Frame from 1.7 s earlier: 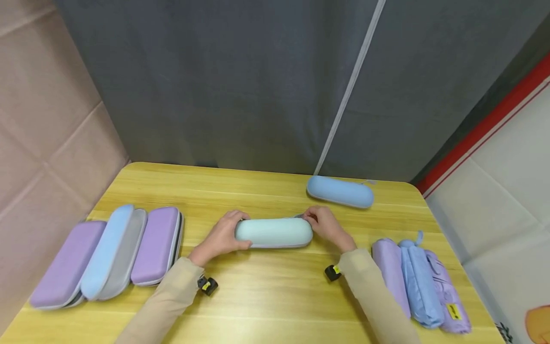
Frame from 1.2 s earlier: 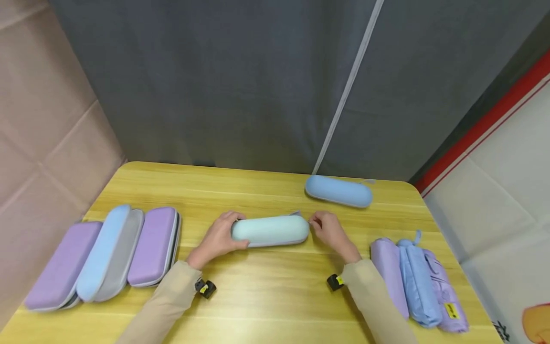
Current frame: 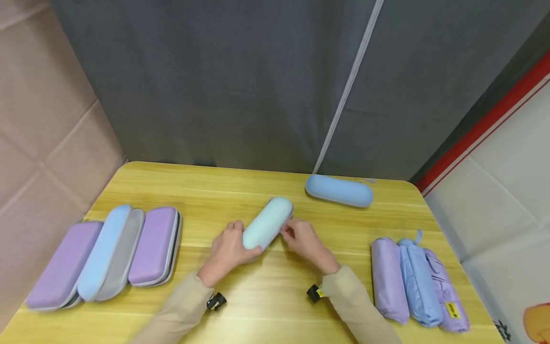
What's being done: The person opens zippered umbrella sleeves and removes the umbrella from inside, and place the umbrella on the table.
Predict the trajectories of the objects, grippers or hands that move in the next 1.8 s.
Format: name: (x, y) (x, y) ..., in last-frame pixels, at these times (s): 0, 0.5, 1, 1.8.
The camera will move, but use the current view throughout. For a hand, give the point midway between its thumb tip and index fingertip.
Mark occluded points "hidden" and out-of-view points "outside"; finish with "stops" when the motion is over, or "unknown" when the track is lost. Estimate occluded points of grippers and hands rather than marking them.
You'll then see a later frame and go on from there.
mint green zippered umbrella case: (267, 226) (264, 230) (263, 231) (262, 238)
left hand: (251, 243) (256, 242) (258, 237) (265, 209)

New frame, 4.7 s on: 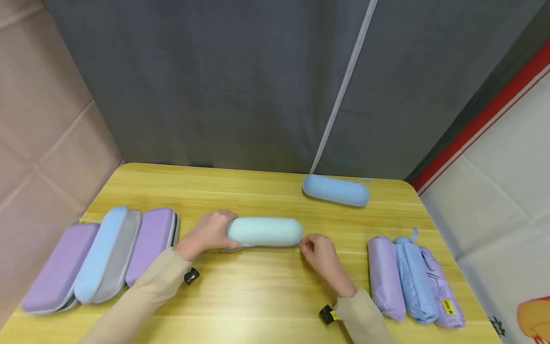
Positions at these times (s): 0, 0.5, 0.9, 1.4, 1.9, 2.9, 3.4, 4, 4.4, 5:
mint green zippered umbrella case: (265, 232) (262, 231) (262, 230) (261, 230) (260, 232) (263, 236) (260, 238) (256, 239) (255, 239) (251, 238)
left hand: (237, 233) (235, 234) (235, 235) (234, 235) (234, 233) (245, 208) (257, 205) (262, 209) (254, 210) (243, 214)
right hand: (302, 247) (293, 249) (273, 251) (257, 253) (285, 227) (279, 260) (268, 267) (268, 256) (266, 240) (258, 234)

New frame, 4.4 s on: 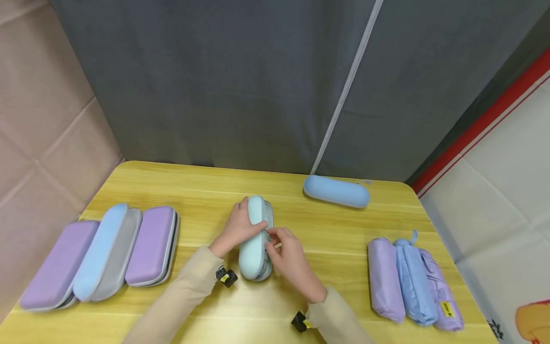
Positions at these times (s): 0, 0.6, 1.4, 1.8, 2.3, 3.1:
mint green zippered umbrella case: (255, 239) (252, 238) (251, 239) (244, 240) (231, 240) (199, 233)
mint green folded umbrella: hidden (262, 239) (266, 240) (268, 237) (280, 239) (331, 249)
left hand: (255, 210) (244, 214) (245, 218) (242, 219) (224, 218) (195, 212)
right hand: (267, 240) (259, 234) (266, 226) (269, 226) (281, 229) (335, 238)

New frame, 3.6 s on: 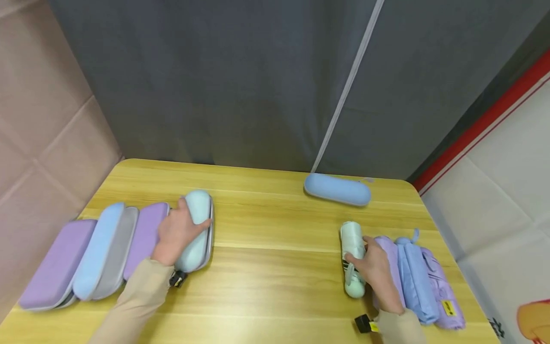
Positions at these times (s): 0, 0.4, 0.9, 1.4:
left hand: (193, 211) (187, 212) (184, 211) (230, 209)
right hand: (358, 248) (356, 248) (350, 245) (356, 228)

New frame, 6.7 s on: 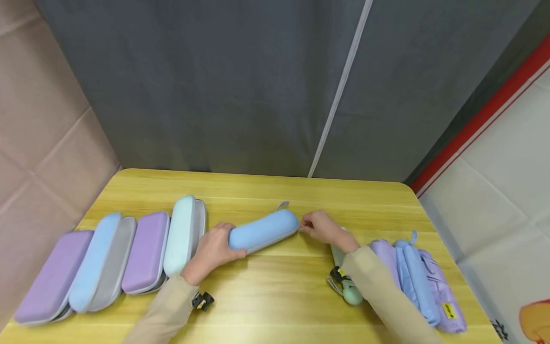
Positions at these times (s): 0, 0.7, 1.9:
blue rounded zippered umbrella case: (264, 232) (263, 234) (257, 245)
left hand: (239, 242) (247, 255) (260, 218)
right hand: (301, 231) (277, 247) (275, 245)

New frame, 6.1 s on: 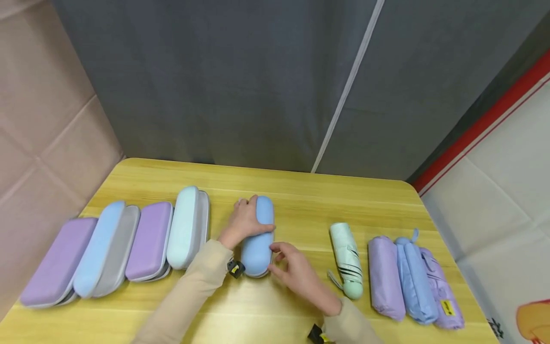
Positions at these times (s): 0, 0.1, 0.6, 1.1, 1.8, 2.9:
blue rounded zippered umbrella case: (258, 237) (258, 237) (255, 236) (251, 236) (251, 236) (232, 236)
blue folded umbrella with black stripes: hidden hidden (268, 240) (262, 238) (265, 237) (307, 243)
left hand: (265, 210) (264, 212) (255, 210) (244, 213) (242, 220) (224, 213)
right hand: (268, 259) (270, 255) (268, 233) (259, 233) (263, 227) (309, 229)

